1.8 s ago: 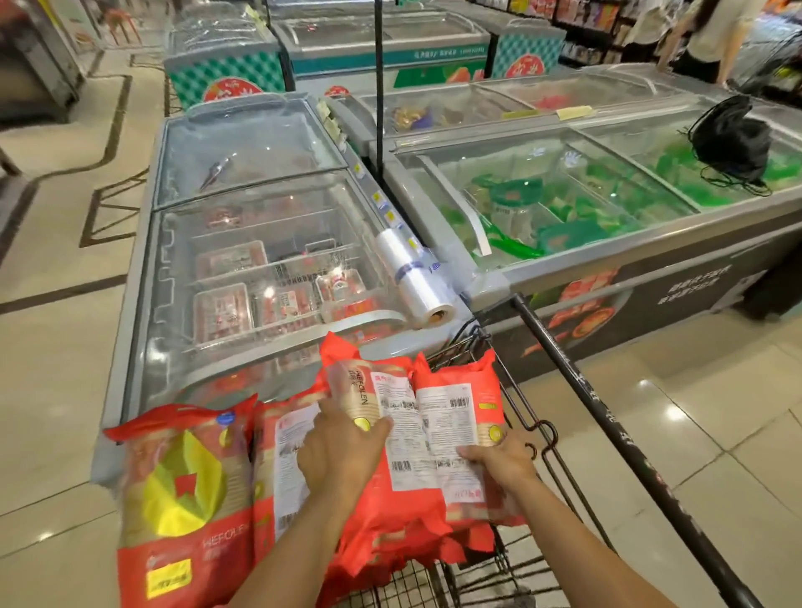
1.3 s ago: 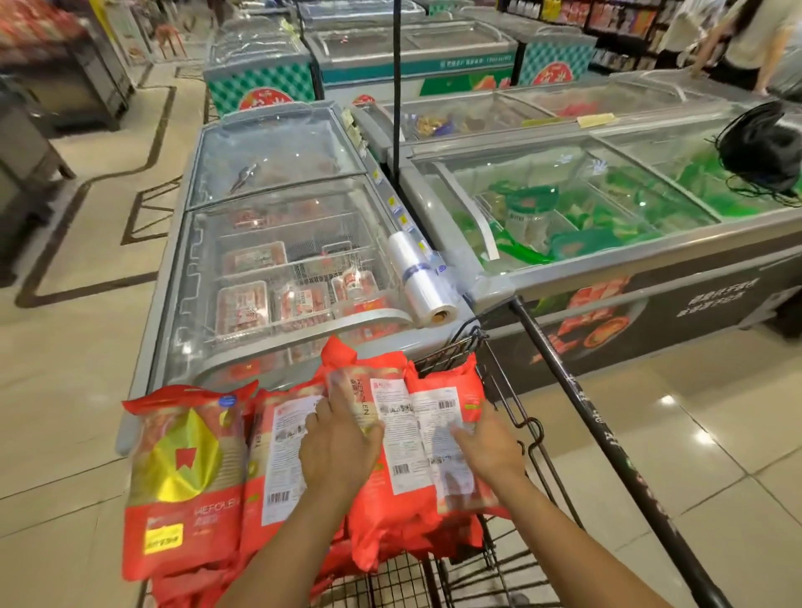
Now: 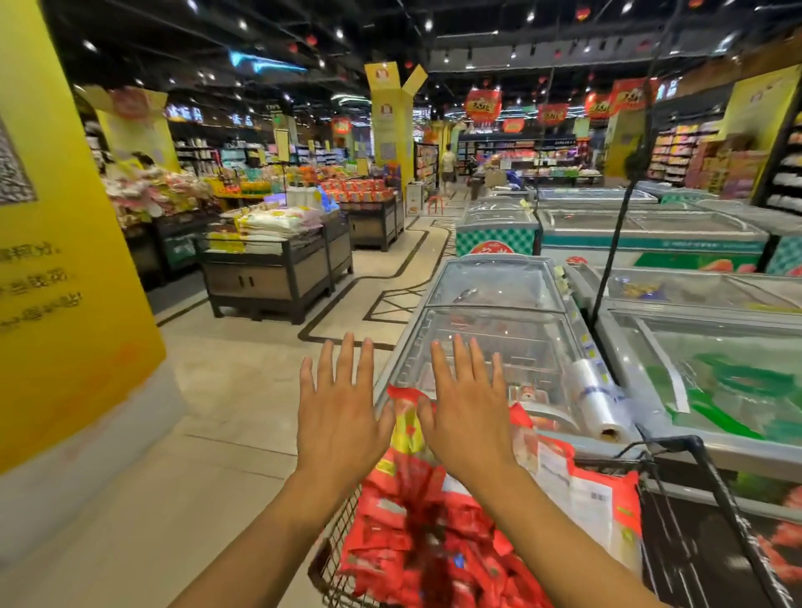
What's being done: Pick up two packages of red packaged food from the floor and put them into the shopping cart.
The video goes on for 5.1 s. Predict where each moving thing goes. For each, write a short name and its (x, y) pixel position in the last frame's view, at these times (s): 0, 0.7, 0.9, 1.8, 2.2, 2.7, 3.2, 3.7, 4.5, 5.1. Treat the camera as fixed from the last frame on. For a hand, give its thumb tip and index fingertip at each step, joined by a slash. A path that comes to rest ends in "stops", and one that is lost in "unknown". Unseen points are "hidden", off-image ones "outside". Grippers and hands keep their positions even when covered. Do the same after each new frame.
left hand: (392, 396)/(359, 346) outside outside unknown
right hand: (419, 404)/(440, 348) outside outside outside unknown

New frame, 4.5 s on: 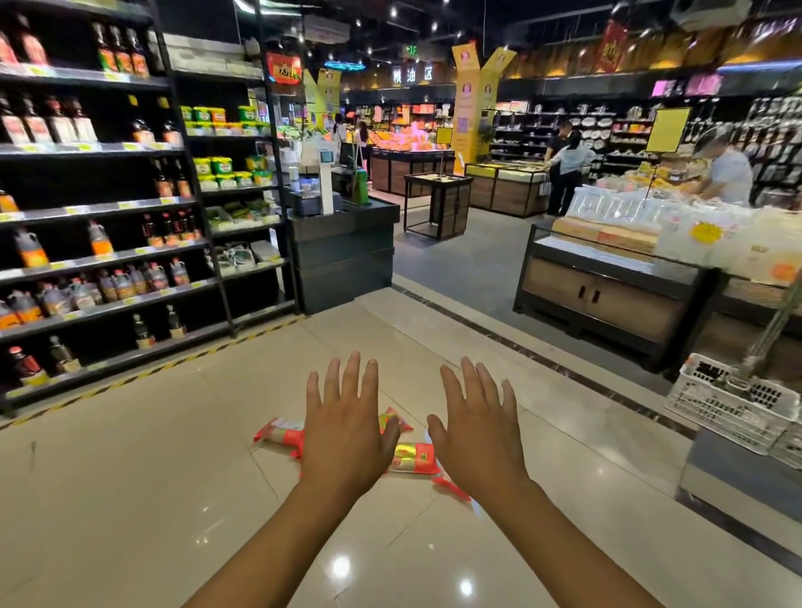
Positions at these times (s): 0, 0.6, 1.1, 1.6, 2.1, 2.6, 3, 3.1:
left hand: (395, 417)/(365, 373) (424, 337)/(408, 305) (445, 291)/(432, 266) (420, 293)/(413, 276) (417, 327)/(417, 314) (422, 423)/(424, 407) (415, 454)/(416, 445) (415, 453)/(412, 447)
right hand: (426, 445)/(451, 397) (448, 326)/(464, 300) (461, 292)/(473, 275) (440, 289)/(452, 277) (447, 331)/(461, 326) (447, 429)/(462, 430) (450, 461)/(471, 480) (450, 463)/(464, 481)

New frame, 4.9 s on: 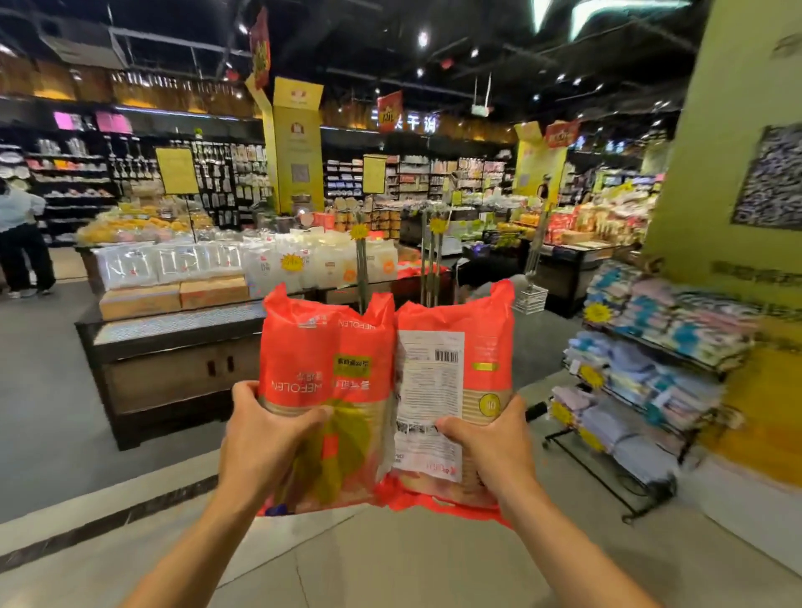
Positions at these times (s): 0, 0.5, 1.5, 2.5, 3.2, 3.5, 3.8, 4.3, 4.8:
red food package: (326, 401) (609, 450) hidden hidden hidden hidden hidden hidden hidden
red food package: (451, 401) outside hidden hidden hidden hidden hidden hidden hidden
left hand: (342, 412)/(278, 389) (630, 470)/(553, 408) unknown
right hand: (438, 425)/(484, 403) (795, 558)/outside unknown

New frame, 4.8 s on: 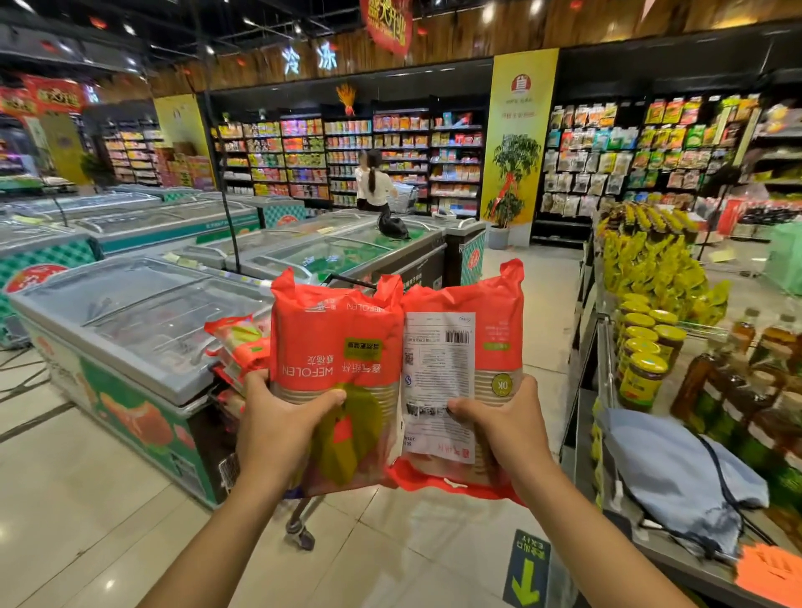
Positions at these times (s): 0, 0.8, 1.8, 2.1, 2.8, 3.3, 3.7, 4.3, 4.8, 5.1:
red food package: (336, 384) (383, 274) (330, 260) (315, 269) (316, 289) (318, 296) (324, 279) (323, 287) (323, 287) hidden
red food package: (461, 382) (446, 286) (392, 267) (375, 268) (339, 291) (338, 300) (340, 282) (343, 270) (343, 270) hidden
left hand: (346, 391)/(286, 369) (385, 283)/(345, 276) (333, 261)/(304, 265) (315, 274)/(291, 272) (314, 280)/(296, 296) (313, 286)/(294, 299) (320, 272)/(295, 279) (289, 265)/(264, 255) (223, 284)/(185, 266) (171, 333)/(117, 320)
right hand: (447, 406)/(491, 378) (442, 294)/(464, 280) (391, 269)/(403, 260) (374, 267)/(382, 265) (341, 286)/(345, 291) (340, 298)/(346, 296) (329, 281)/(329, 276) (294, 270)/(287, 255) (229, 277)/(208, 254) (167, 315)/(129, 289)

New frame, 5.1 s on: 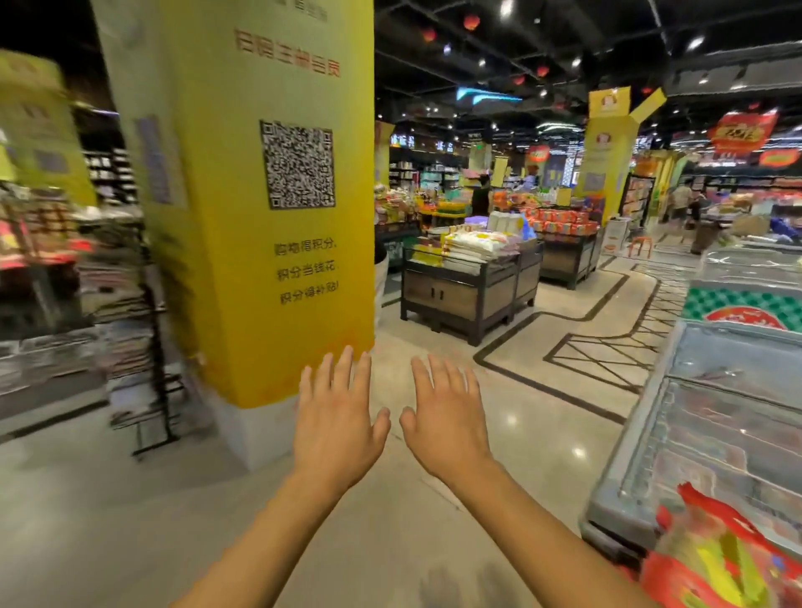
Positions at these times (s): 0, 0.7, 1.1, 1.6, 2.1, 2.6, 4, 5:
left hand: (387, 416)/(360, 362) (112, 428)/(44, 406) outside outside outside outside outside unknown
right hand: (403, 397)/(415, 345) (133, 404)/(129, 356) outside outside outside outside outside outside

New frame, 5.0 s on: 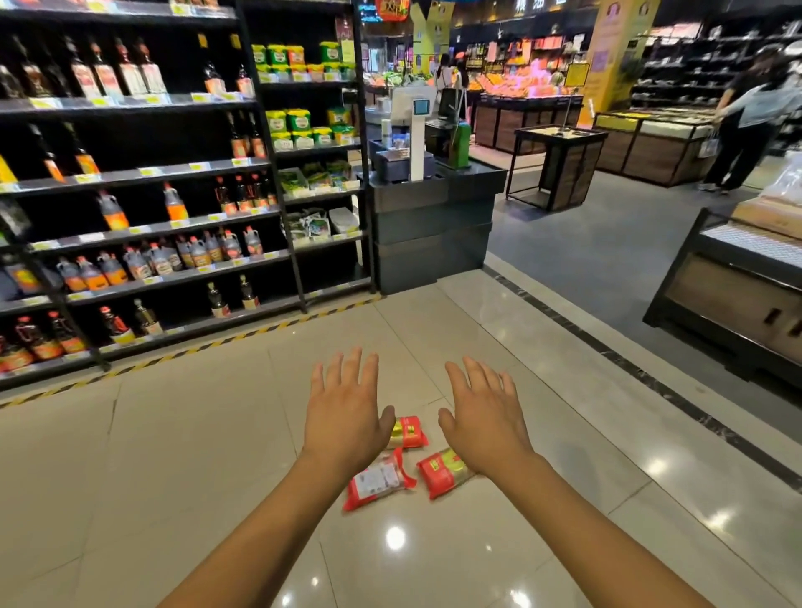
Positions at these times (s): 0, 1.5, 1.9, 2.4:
red food package: (449, 470) (449, 470) (447, 465) (443, 452)
left hand: (396, 397)/(372, 344) (396, 429)/(385, 413) (388, 478)/(377, 454) (389, 470)/(371, 459)
right hand: (439, 401)/(447, 357) (433, 425)/(429, 411) (434, 470)/(426, 454) (430, 452)/(434, 439)

